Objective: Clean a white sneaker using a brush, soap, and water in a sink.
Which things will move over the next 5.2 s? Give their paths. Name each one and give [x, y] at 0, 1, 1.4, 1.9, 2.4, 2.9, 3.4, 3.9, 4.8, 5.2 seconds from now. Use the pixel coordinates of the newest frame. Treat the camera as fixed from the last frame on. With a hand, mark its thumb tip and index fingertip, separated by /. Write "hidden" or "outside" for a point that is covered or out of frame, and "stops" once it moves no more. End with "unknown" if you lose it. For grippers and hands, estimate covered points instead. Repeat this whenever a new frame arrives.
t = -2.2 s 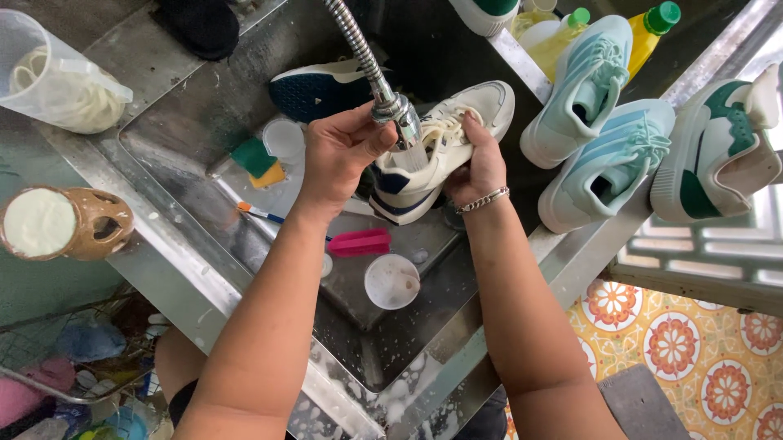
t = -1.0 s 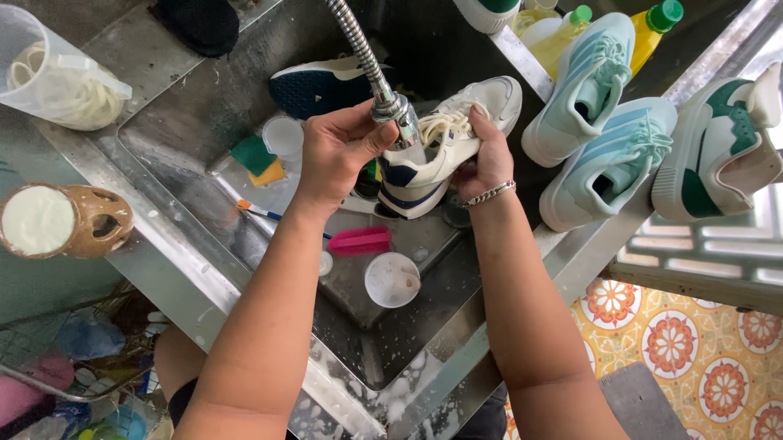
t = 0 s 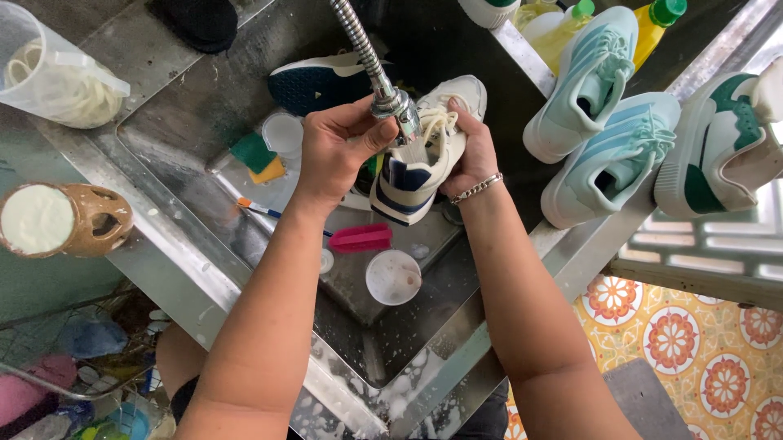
white sneaker with navy heel: [431, 147] [425, 150] [427, 146] [468, 105] [469, 116] [468, 112] [398, 187] [377, 219] [375, 207] [375, 210]
flexible chrome faucet sprayer: [387, 95] [388, 99] [388, 99] [385, 98] [376, 104] [356, 117] stops
left hand: [396, 128]/[400, 107] [396, 130]/[402, 109] [396, 131]/[401, 107] [393, 129]/[398, 106] [357, 113]/[376, 110] [391, 133]/[388, 137] [377, 139]/[388, 145] [362, 146]/[359, 146] [365, 141]/[362, 133] [375, 155]/[361, 136]
right hand: [455, 99]/[426, 106] [441, 107]/[419, 110] [439, 120]/[428, 116] [467, 96]/[484, 88] [466, 117]/[509, 101] [470, 119]/[504, 95] [397, 156]/[401, 158] [369, 175]/[360, 186] [365, 184]/[363, 185] [368, 188]/[366, 179]

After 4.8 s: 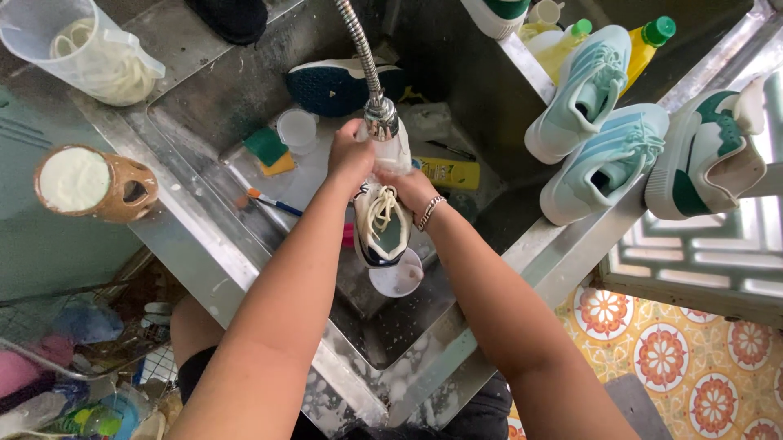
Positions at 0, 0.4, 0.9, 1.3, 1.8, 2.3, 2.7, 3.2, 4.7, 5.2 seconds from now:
white sneaker with navy heel: [385, 196] [386, 197] [386, 192] [386, 189] [385, 189] [384, 184] [382, 184] [385, 175] [443, 113] [457, 115]
left hand: [381, 132]/[378, 125] [390, 144]/[378, 126] [391, 134]/[383, 119] [384, 134]/[381, 114] [385, 134]/[374, 124] [381, 130]/[372, 125] [382, 127]/[374, 123] [384, 129]/[374, 118] [383, 177]/[369, 166] [389, 157]/[380, 165]
right hand: [378, 172]/[374, 175] [380, 177]/[378, 170] [374, 168]/[373, 161] [374, 170]/[372, 164] [389, 164]/[382, 170] [380, 156]/[375, 159] [376, 155]/[372, 158] [376, 157]/[382, 145] [434, 106]/[452, 110] [452, 105]/[465, 111]

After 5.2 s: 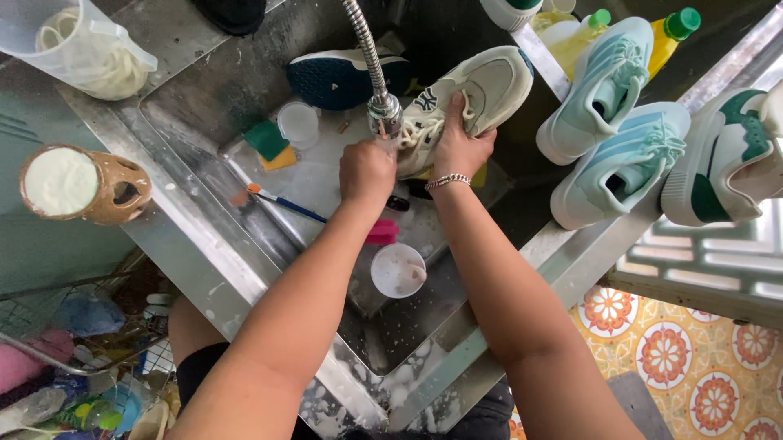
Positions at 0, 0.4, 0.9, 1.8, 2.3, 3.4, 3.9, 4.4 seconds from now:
white sneaker with navy heel: [462, 105] [475, 96] [504, 97] [448, 112] [430, 128] [446, 124] [471, 105] [532, 107]
left hand: [390, 148]/[380, 157] [389, 155]/[385, 150] [397, 142]/[412, 133] [397, 153]/[378, 151] [384, 166]/[359, 135] [392, 161]/[372, 127] [399, 159]/[397, 147] [427, 156]/[436, 142]
right hand: [458, 95]/[471, 101] [476, 85]/[493, 86] [499, 101]/[532, 99] [451, 110]/[470, 112] [435, 116]/[434, 123] [447, 109]/[438, 119] [474, 92]/[483, 97] [534, 114]/[558, 109]

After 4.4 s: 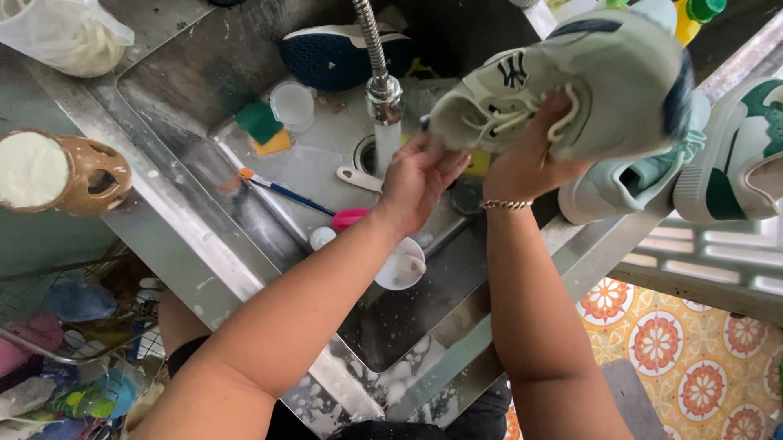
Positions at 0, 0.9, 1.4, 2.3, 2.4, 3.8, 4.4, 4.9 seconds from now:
white sneaker with navy heel: [557, 92] [580, 110] [502, 142] [328, 404] [326, 405] outside [352, 433] outside
white and grey scrub brush: [362, 180] [362, 180] [362, 180] [364, 156] [360, 154] [393, 256] [370, 361] [353, 358]
left hand: [438, 142]/[448, 128] [462, 151]/[446, 137] [446, 175]/[382, 109] [294, 349]/[301, 301] [299, 351]/[301, 301] [322, 402]/[321, 370] [338, 354]/[330, 336] [336, 364]/[332, 346]
right hand: [559, 100]/[585, 94] [593, 126]/[616, 114] [502, 162]/[513, 139] [373, 177]/[373, 151] [373, 175]/[373, 152] [421, 280]/[418, 244] [377, 388]/[384, 383] [338, 394]/[361, 384]

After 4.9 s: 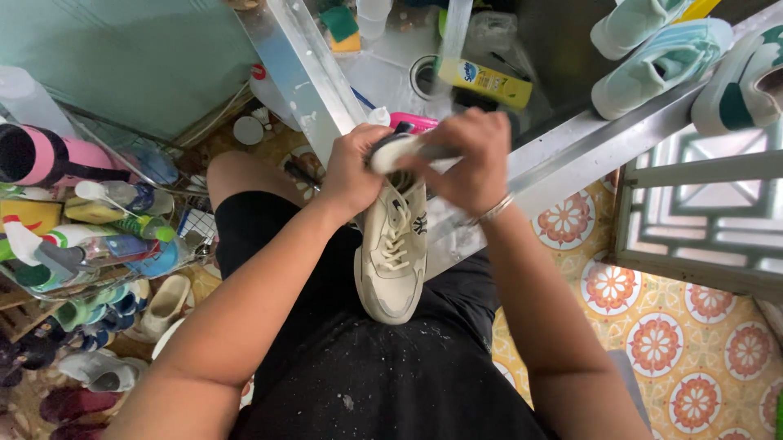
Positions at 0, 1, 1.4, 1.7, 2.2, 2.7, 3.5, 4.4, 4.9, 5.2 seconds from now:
white sneaker with navy heel: [393, 238] [394, 237] [393, 239] [393, 238] [393, 238] [397, 233] [395, 217] [473, 83] [489, 73] [490, 71]
white and grey scrub brush: [414, 153] [439, 137] [416, 151] [411, 161] [420, 150] [451, 137] hidden [463, 116] stops
left hand: [397, 161]/[400, 136] [402, 159]/[405, 136] [405, 159]/[405, 138] [409, 167]/[410, 142] [406, 157]/[409, 138] [408, 158]/[409, 134] [410, 136]/[410, 128] [450, 37]/[452, 35] [475, 40]/[469, 26] [476, 23]/[465, 27]
right hand: [400, 165]/[426, 147] [422, 151]/[453, 130] [421, 157]/[449, 137] [409, 168]/[433, 145] [422, 156]/[456, 130] [435, 151]/[467, 131] [458, 144]/[464, 141] [512, 64]/[483, 72] [536, 50]/[488, 55] [537, 46]/[487, 49]

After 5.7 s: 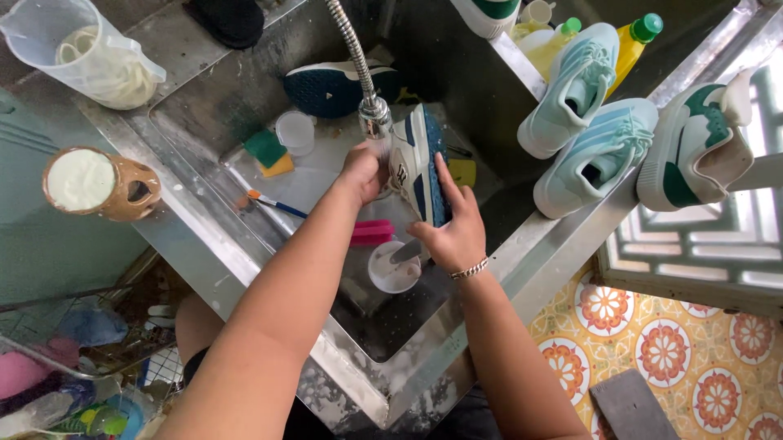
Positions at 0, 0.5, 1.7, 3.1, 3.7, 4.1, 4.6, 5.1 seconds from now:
white sneaker with navy heel: [418, 169] [410, 170] [418, 193] [428, 191] [430, 188] [429, 191] [425, 166] [421, 160]
left hand: [391, 138]/[401, 136] [382, 140]/[396, 147] [380, 132]/[362, 133] [397, 145]/[393, 125] [387, 155]/[378, 136] [396, 131]/[386, 126] [389, 136]/[394, 124] [379, 141]/[388, 133]
right hand: [412, 233]/[440, 152] [395, 233]/[422, 162] [441, 195]/[420, 196] [468, 190]/[433, 188] [471, 187]/[426, 188] [467, 188]/[422, 185] [429, 217]/[448, 156] [414, 233]/[427, 158]

